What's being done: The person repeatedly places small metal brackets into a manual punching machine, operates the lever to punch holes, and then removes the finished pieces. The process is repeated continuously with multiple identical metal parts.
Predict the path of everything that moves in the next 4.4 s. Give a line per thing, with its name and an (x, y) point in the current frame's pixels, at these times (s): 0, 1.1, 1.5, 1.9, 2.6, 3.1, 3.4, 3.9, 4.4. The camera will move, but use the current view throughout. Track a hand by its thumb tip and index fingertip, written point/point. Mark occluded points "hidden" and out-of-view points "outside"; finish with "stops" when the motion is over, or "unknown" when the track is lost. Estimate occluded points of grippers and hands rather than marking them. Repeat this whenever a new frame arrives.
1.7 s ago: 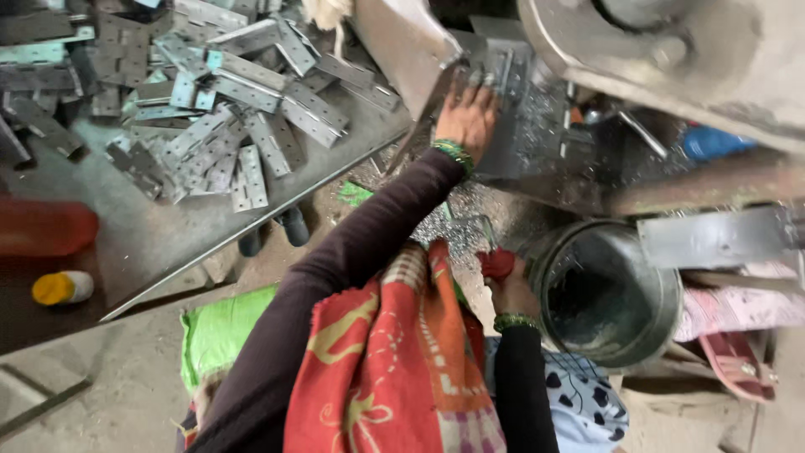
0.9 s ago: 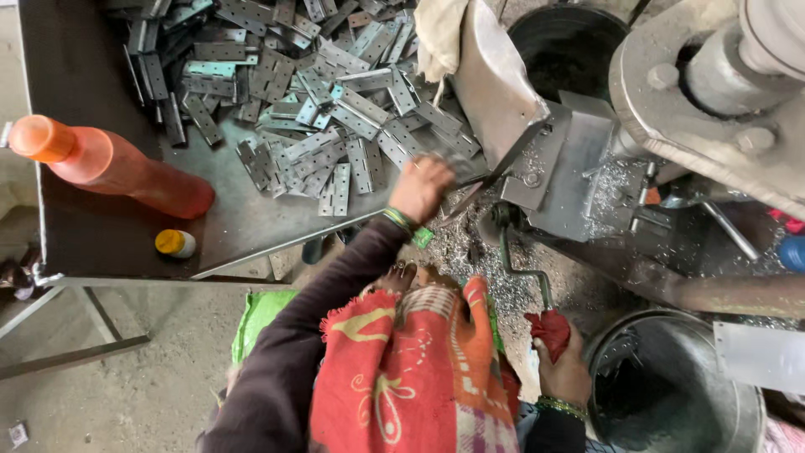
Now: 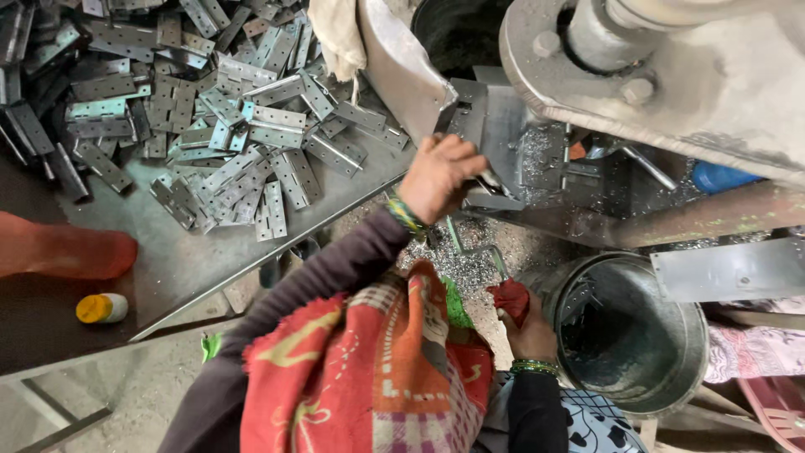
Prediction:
crank lever with red cloth-wrapped handle: (511, 298) (518, 293) (512, 296) (528, 286) (509, 297) (524, 289) (511, 292) (512, 292) (523, 291)
perforated steel hinge: (487, 186) (502, 163) (506, 150) (506, 136) (511, 119) (503, 170) (511, 216) (507, 176) (504, 160)
left hand: (476, 185)/(486, 171) (486, 188)/(494, 158) (490, 180)/(498, 147) (491, 161)/(499, 133) (495, 146)/(502, 117) (510, 212)/(495, 162) (498, 214)/(513, 207) (513, 219)/(506, 187) (507, 190)/(492, 156)
right hand: (499, 310)/(528, 286) (507, 308)/(534, 286) (499, 307)/(529, 284) (517, 304)/(544, 282) (499, 307)/(528, 279) (511, 303)/(541, 280) (497, 301)/(529, 279) (499, 304)/(528, 282) (510, 300)/(538, 285)

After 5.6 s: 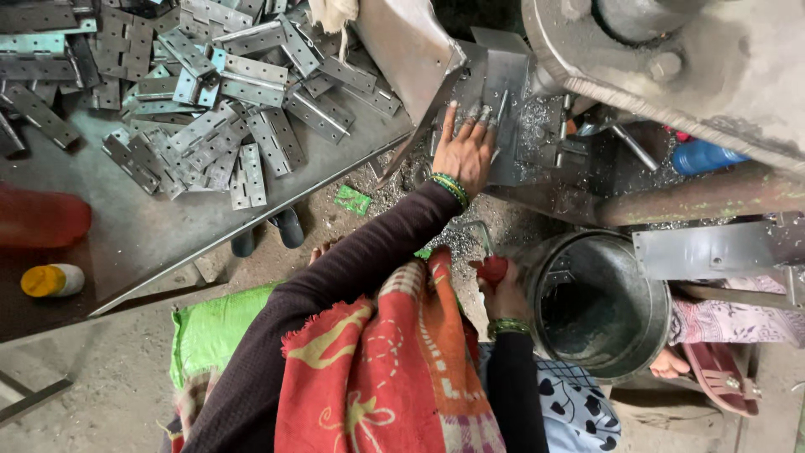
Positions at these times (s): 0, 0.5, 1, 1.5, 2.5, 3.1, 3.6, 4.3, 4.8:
crank lever with red cloth-wrapped handle: (492, 268) (509, 265) (516, 259) (509, 266) (494, 272) stops
perforated steel hinge: (501, 117) (503, 103) (506, 90) (501, 86) hidden hidden hidden hidden hidden
perforated steel hinge: (346, 73) (346, 73) (346, 73) (346, 73) hidden (468, 174) (492, 154) (496, 137) (497, 122)
left hand: (483, 150)/(490, 121) (489, 132)/(495, 103) (490, 124)/(497, 97) (484, 142)/(494, 124) (357, 84)/(358, 73) (467, 172)/(460, 155) (475, 177)/(487, 139) (478, 160)/(489, 128) (481, 155)/(489, 117)
right hand: (480, 278)/(509, 253) (497, 276)/(524, 257) (507, 280)/(538, 264) (498, 285)/(524, 260) (482, 286)/(513, 261) (481, 283)/(510, 258) (483, 282)/(513, 260) stops

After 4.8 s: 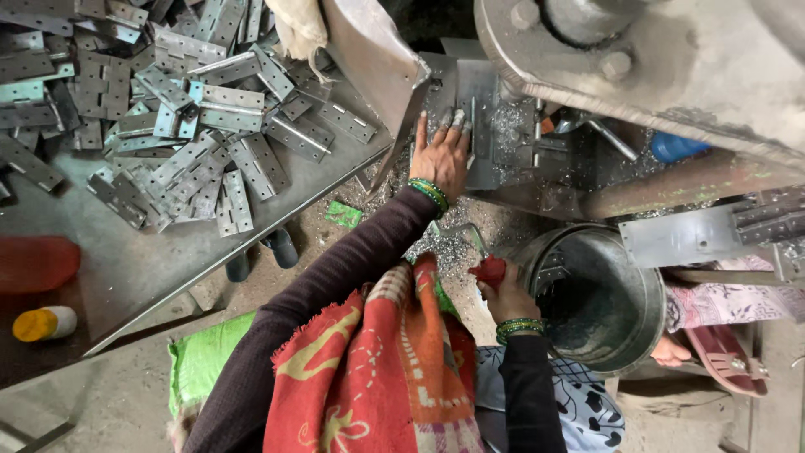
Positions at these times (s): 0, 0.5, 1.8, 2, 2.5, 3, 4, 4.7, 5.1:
crank lever with red cloth-wrapped handle: (489, 271) (485, 274) (486, 274) (501, 261) (505, 252) (488, 267) (477, 271) (481, 271) (501, 256)
perforated steel hinge: (473, 127) (475, 124) (475, 97) (473, 103) (474, 101) (472, 123) (468, 167) (471, 150) (470, 135)
left hand: (461, 160)/(466, 123) (460, 161)/(467, 127) (465, 128)/(473, 100) (476, 150)/(467, 106) (486, 171)/(467, 106) (432, 191)/(453, 169) (474, 187)/(469, 153) (476, 181)/(462, 130) (471, 168)/(462, 121)
right hand: (479, 281)/(506, 256) (474, 287)/(499, 262) (474, 290)/(494, 264) (494, 280)/(518, 250) (493, 268)/(516, 245) (476, 283)/(504, 256) (462, 285)/(486, 264) (470, 275)/(495, 259) (488, 273)/(516, 256)

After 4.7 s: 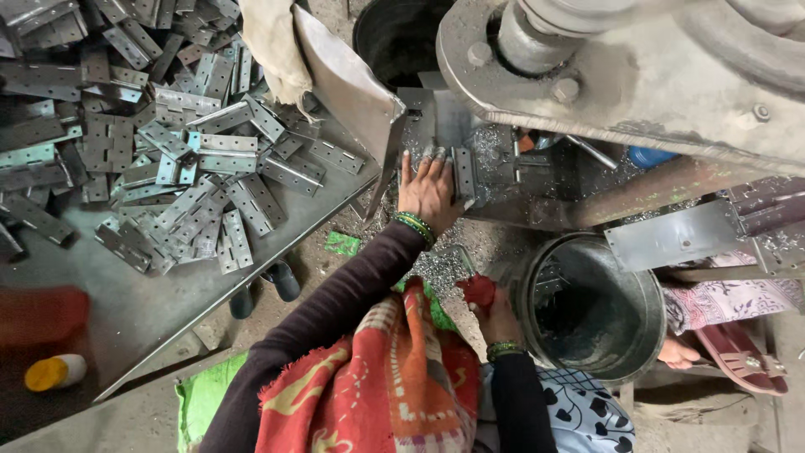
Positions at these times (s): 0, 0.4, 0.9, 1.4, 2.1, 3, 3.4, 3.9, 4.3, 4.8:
crank lever with red cloth-wrapped handle: (478, 291) (496, 274) (499, 266) (496, 278) (499, 272) (485, 291) (488, 289) (499, 274) (488, 290) (480, 292)
perforated steel hinge: (455, 174) (454, 160) (453, 168) (455, 164) (457, 153) (455, 137) (455, 140) (456, 126) stops
left hand: (464, 203)/(445, 156) (458, 191)/(445, 148) (454, 204)/(445, 160) (448, 193)/(449, 157) (446, 182)/(447, 155) (445, 169)/(448, 145) (440, 174)/(446, 146) (445, 160)/(448, 135) (449, 163)/(451, 139) (446, 170)/(452, 148)
right hand: (467, 296)/(491, 277) (485, 292)/(511, 272) (488, 282)/(515, 264) (491, 299)/(513, 278) (491, 291)/(517, 272) (476, 299)/(500, 273) (478, 300)/(503, 280) (490, 295)/(515, 274) (478, 302)/(502, 272) (472, 304)/(498, 279)

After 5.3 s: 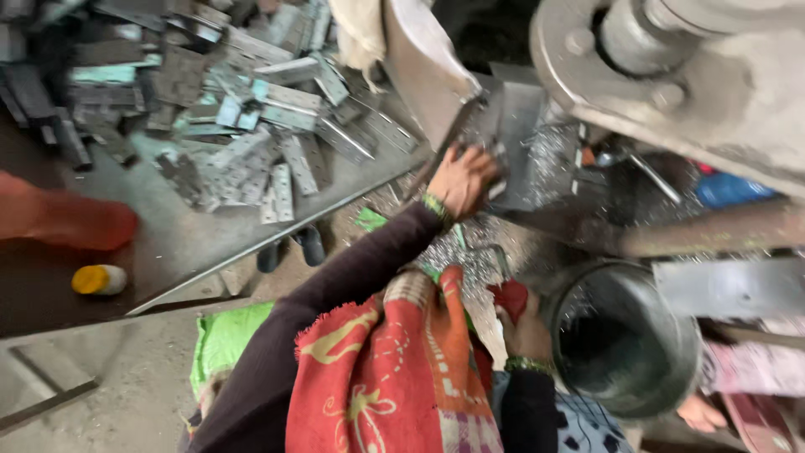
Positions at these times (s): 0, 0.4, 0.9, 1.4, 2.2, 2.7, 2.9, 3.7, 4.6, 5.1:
crank lever with red cloth-wrapped handle: (509, 297) (509, 297) (509, 298) (509, 299) (509, 299) (508, 299) (509, 298) (512, 293) (530, 287) (528, 290)
perforated steel hinge: (391, 131) (394, 134) (397, 154) (397, 154) (393, 143) (487, 196) (512, 187) (511, 161) (516, 152) (516, 143)
left hand: (494, 183)/(499, 159) (384, 136)/(402, 118) (383, 153)/(386, 140) (377, 146)/(387, 127) (375, 141)/(377, 120) (480, 196)/(476, 183) (497, 189)/(490, 157) (500, 188)/(503, 152) (500, 178)/(507, 150) (499, 171)/(507, 145)
right hand: (496, 306)/(531, 286) (496, 309)/(528, 287) (496, 309)/(528, 288) (496, 309)/(528, 289) (496, 309)/(528, 289) (494, 309)/(526, 290) (497, 311)/(529, 292) (498, 299)/(530, 280) (520, 307)/(548, 287) (522, 310)/(548, 287)

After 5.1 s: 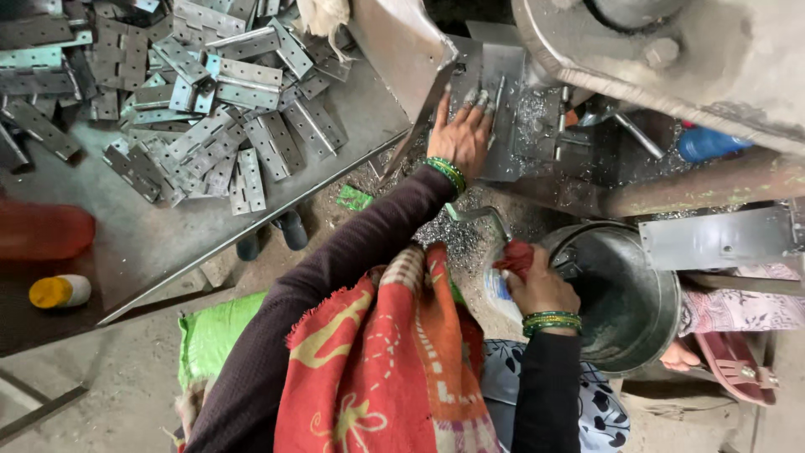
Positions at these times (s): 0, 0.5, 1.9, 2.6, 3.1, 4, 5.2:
crank lever with red cloth-wrapped handle: (516, 257) (507, 263) (497, 263) (512, 258) (517, 253) (496, 265) (500, 266)
perforated steel hinge: (497, 106) (500, 98) (504, 136) (496, 126) (492, 132) (492, 128) (499, 94)
left hand: (480, 137)/(487, 109) (481, 121)/(491, 93) (499, 159)/(490, 128) (486, 161)/(483, 122) (475, 165)/(482, 136) (476, 164)/(482, 137) (481, 130)/(488, 102)
right hand: (510, 276)/(535, 252) (501, 282)/(524, 254) (489, 280)/(516, 257) (502, 273)/(526, 246) (506, 271)/(532, 250) (485, 273)/(511, 253) (489, 281)/(516, 255)

